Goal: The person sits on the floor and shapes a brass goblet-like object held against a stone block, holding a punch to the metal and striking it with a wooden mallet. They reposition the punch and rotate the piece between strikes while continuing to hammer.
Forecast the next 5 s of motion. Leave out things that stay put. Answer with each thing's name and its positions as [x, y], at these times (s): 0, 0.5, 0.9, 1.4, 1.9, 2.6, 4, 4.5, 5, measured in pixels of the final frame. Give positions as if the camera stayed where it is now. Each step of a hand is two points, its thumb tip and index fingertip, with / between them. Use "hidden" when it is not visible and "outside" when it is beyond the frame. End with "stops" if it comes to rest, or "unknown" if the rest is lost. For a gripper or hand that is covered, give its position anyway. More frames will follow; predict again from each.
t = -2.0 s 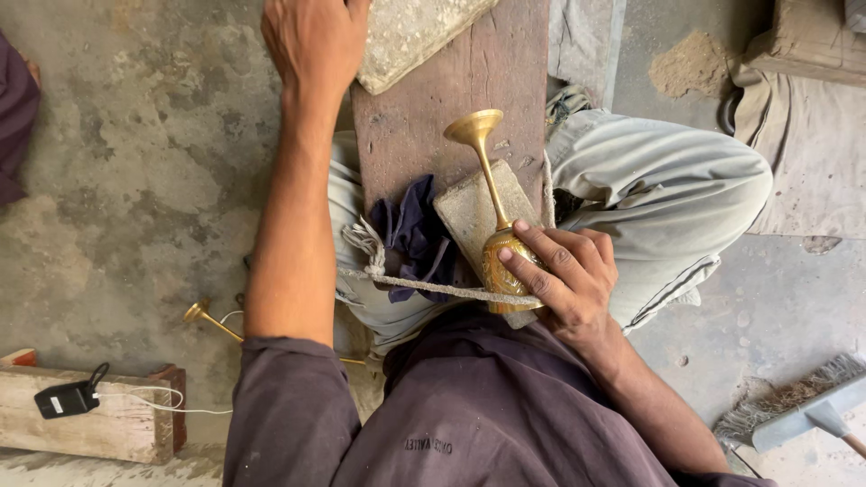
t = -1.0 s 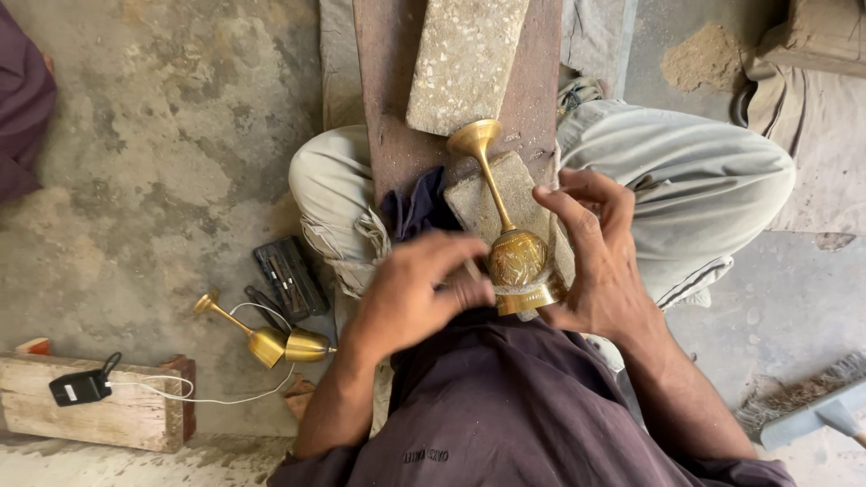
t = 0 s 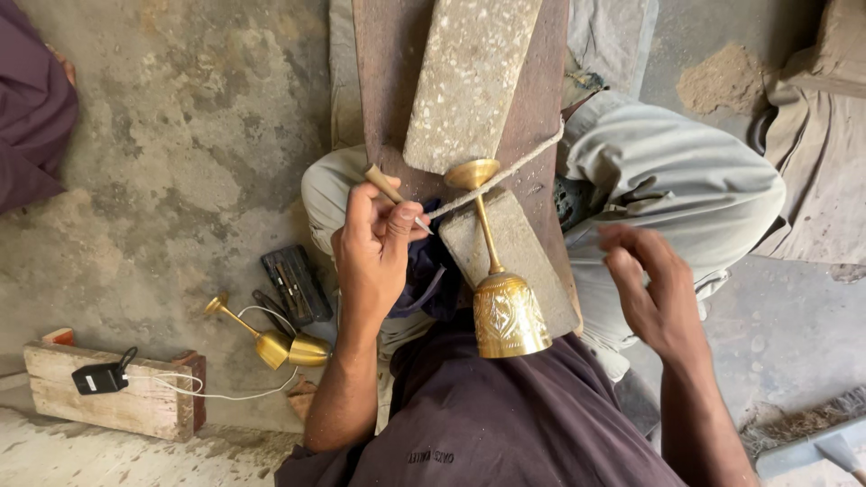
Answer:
metal punch: [398, 199] [404, 156] [433, 126] [499, 127] [477, 131] [492, 143] hidden hidden hidden
wooden mallet stick: [568, 287] [551, 244] [664, 216] [722, 121] [654, 85] [658, 115] [635, 89] [628, 96] [578, 99]
left hand: [410, 202]/[401, 185] [423, 166]/[408, 150] [453, 141]/[439, 121] [500, 154]/[498, 113] [495, 152]/[477, 118] [502, 161]/[505, 117] [502, 151]/[483, 139] [504, 161]/[490, 138] [506, 162]/[490, 146]
right hand: [599, 256]/[601, 227] [534, 260]/[562, 212] [612, 266]/[654, 239] [663, 172]/[708, 135] [706, 119]/[705, 75] [727, 104]/[709, 77] [720, 93]/[694, 49] [715, 98]/[681, 38] [702, 113]/[653, 63]

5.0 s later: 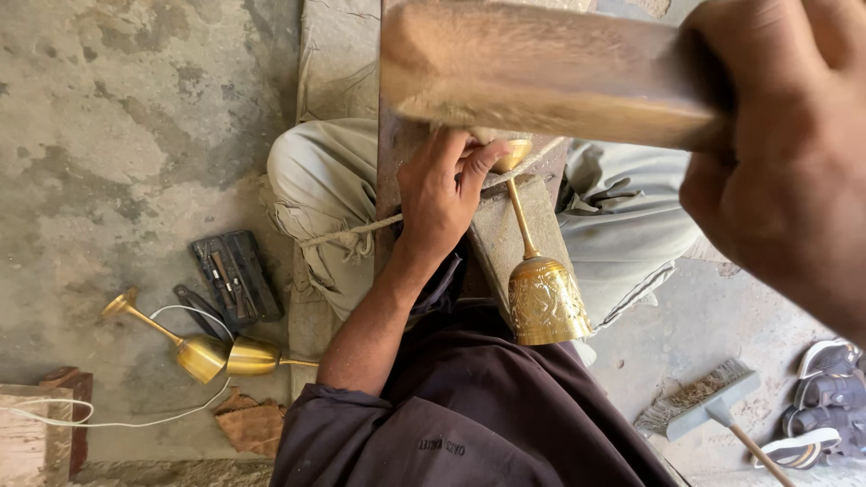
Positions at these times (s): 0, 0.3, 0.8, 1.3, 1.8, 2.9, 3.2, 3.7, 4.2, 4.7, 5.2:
engraved brass goblet: [529, 250] [529, 250] [529, 250] [529, 250] [510, 242] [543, 261] stops
metal punch: hidden [484, 138] [455, 131] [404, 135] [416, 135] [449, 144] [467, 131] [416, 116] [412, 91] [434, 104] [426, 116]
wooden mallet stick: [636, 84] [672, 51] [604, 61] [629, 192] [564, 265] [519, 178] hidden hidden hidden [633, 119] [637, 120]
left hand: [502, 151]/[485, 133] [501, 152]/[487, 129] [490, 141]/[477, 135] [442, 137]/[432, 131] [449, 154]/[428, 132] [463, 156]/[454, 122] [483, 137]/[482, 93] [473, 96]/[431, 53] [460, 84]/[435, 46] [449, 124]/[435, 91] [451, 133]/[435, 110]
right hand: [727, 115]/[706, 60] [711, 101]/[698, 56] [698, 117]/[668, 81] [653, 191]/[665, 164] [530, 311]/[551, 263] [492, 253]/[496, 203] [509, 192]/[526, 153] [507, 148]/[527, 114] [524, 131]/[546, 100] [592, 164]/[620, 129] [646, 129]/[652, 73]

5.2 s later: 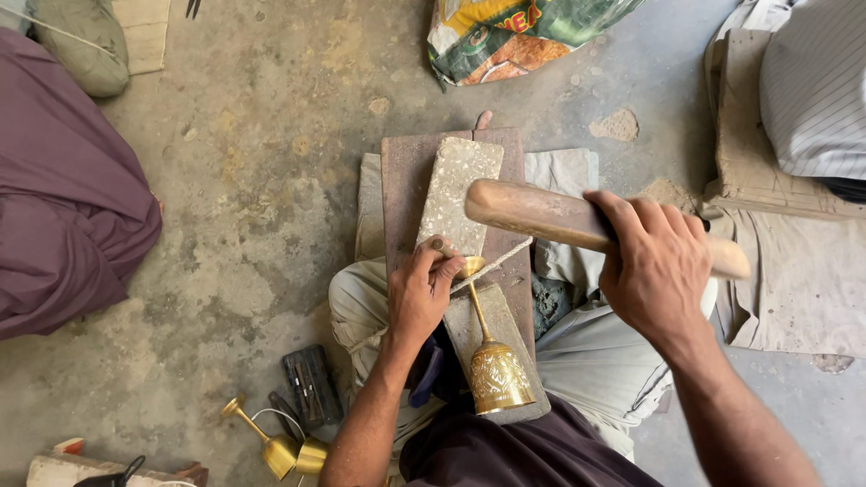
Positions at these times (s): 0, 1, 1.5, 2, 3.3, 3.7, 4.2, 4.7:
metal punch: [441, 249] hidden hidden [484, 254] [479, 252] [488, 250] hidden hidden
wooden mallet stick: [602, 227] [567, 225] [584, 233] [589, 242] [585, 189] [603, 210] [610, 220] [629, 233]
left hand: [462, 258]/[449, 244] [478, 259]/[466, 256] [486, 262]/[475, 254] [494, 264]/[483, 249] [496, 261]/[483, 255] [503, 261]/[492, 261] [507, 262]/[496, 259] [516, 266]/[506, 260]
right hand: [615, 233]/[598, 193] [589, 235]/[553, 187] [604, 235]/[559, 194] [629, 244]/[585, 204] [624, 199]/[558, 163] [612, 208]/[561, 187] [614, 218]/[562, 184] [633, 223]/[575, 192]

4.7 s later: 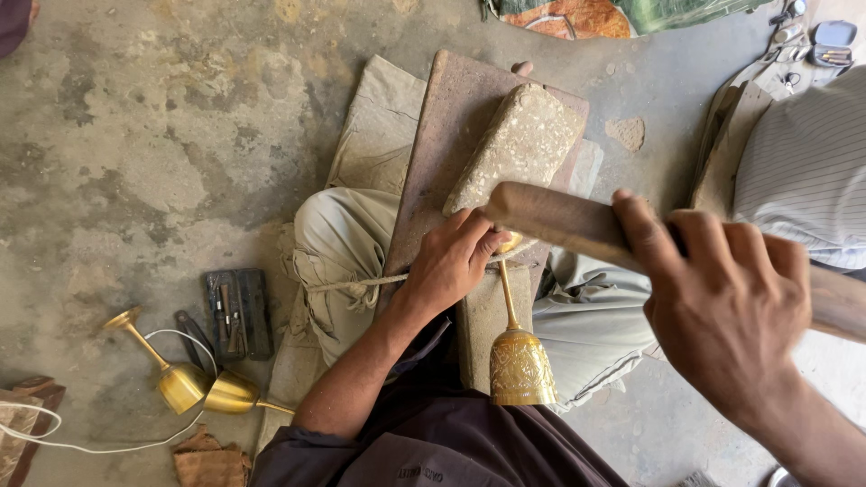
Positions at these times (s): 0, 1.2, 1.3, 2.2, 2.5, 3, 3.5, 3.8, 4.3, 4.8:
engraved brass goblet: [513, 323] [513, 323] [513, 323] [513, 323] [513, 323] [490, 315] [500, 322] stops
metal punch: hidden hidden hidden [472, 229] [457, 226] [429, 220] [499, 206] [518, 227] [502, 213] [488, 216]
wooden mallet stick: [670, 250] [624, 223] [644, 229] [649, 228] [616, 248] [523, 357] [578, 321] [630, 275] [620, 272] [675, 230]
left hand: [507, 238]/[497, 228] [495, 237]/[486, 223] [495, 238]/[487, 223] [487, 235]/[482, 223] [482, 232]/[475, 221] [447, 229]/[439, 224] [504, 221]/[513, 188] [505, 236]/[523, 211] [493, 223]/[505, 205] [490, 236]/[492, 204]
right hand: [671, 241]/[637, 192] [639, 237]/[628, 173] [630, 224]/[614, 181] [632, 213]/[597, 168] [620, 256]/[609, 213] [508, 383]/[530, 344] [548, 356]/[566, 299] [602, 300]/[637, 258] [623, 286]/[627, 246] [631, 264]/[663, 228]

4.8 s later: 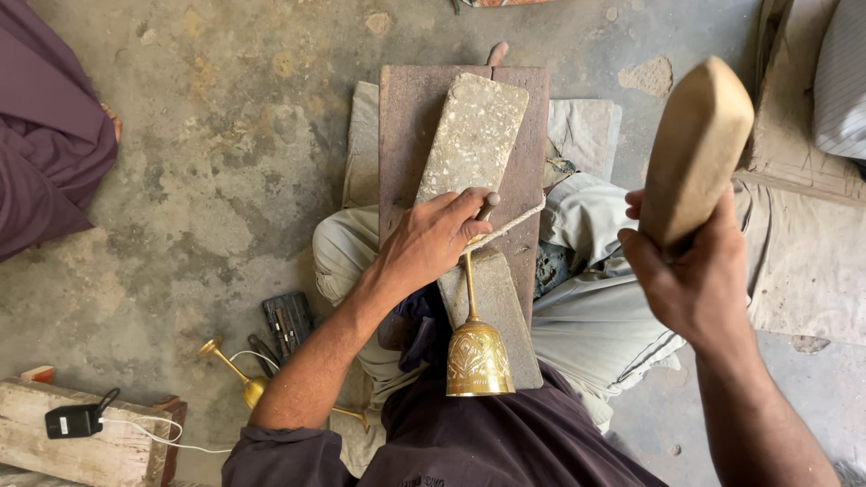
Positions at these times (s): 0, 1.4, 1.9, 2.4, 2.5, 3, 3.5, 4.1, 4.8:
metal punch: [484, 210] [500, 211] [509, 211] [489, 204] [496, 205] [490, 208] [484, 210] [487, 223] [486, 223]
wooden mallet stick: [683, 183] [634, 235] [648, 252] [684, 221] [694, 200] [637, 190] [623, 182] [631, 186] [607, 161]
left hand: [491, 229]/[486, 197] [495, 228]/[502, 197] [495, 223]/[506, 200] [492, 222]/[490, 194] [491, 222]/[496, 194] [497, 224]/[491, 196] [499, 227]/[488, 196] [499, 231]/[489, 215] [495, 234]/[486, 214]
right hand: [640, 230]/[670, 183] [645, 242]/[651, 200] [652, 256]/[654, 213] [672, 244]/[701, 193] [657, 234]/[693, 189] [647, 201]/[643, 155] [637, 176]/[616, 154] [642, 171]/[621, 146] [633, 172]/[621, 125]

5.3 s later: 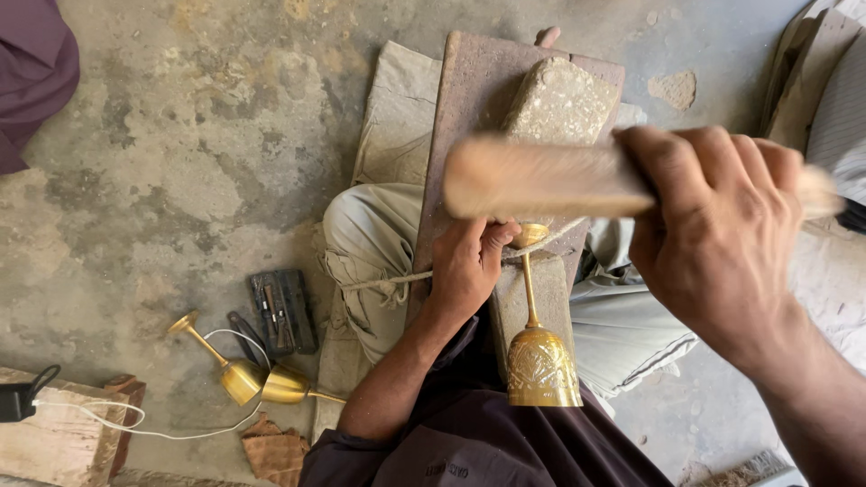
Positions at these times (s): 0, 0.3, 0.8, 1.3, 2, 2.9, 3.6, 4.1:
metal punch: [499, 208] [491, 204] [505, 198] [505, 196] [510, 198] [517, 201] [569, 195] [530, 182]
wooden mallet stick: [636, 183] [644, 178] [705, 188] [669, 185] [694, 151] [666, 203] [679, 195] hidden
left hand: [515, 226]/[506, 222] [511, 220]/[496, 213] [518, 214]/[506, 190] [517, 212]/[505, 187] [520, 217]/[512, 185] [521, 223]/[519, 188] [558, 208]/[580, 177] [539, 204]/[535, 176]
right hand: [642, 165]/[640, 134] [641, 167]/[627, 149] [739, 207]/[744, 167] [695, 189]/[697, 149] [676, 196]/[695, 139] [695, 222]/[687, 193] [703, 235]/[706, 187] [700, 220]/[698, 174]

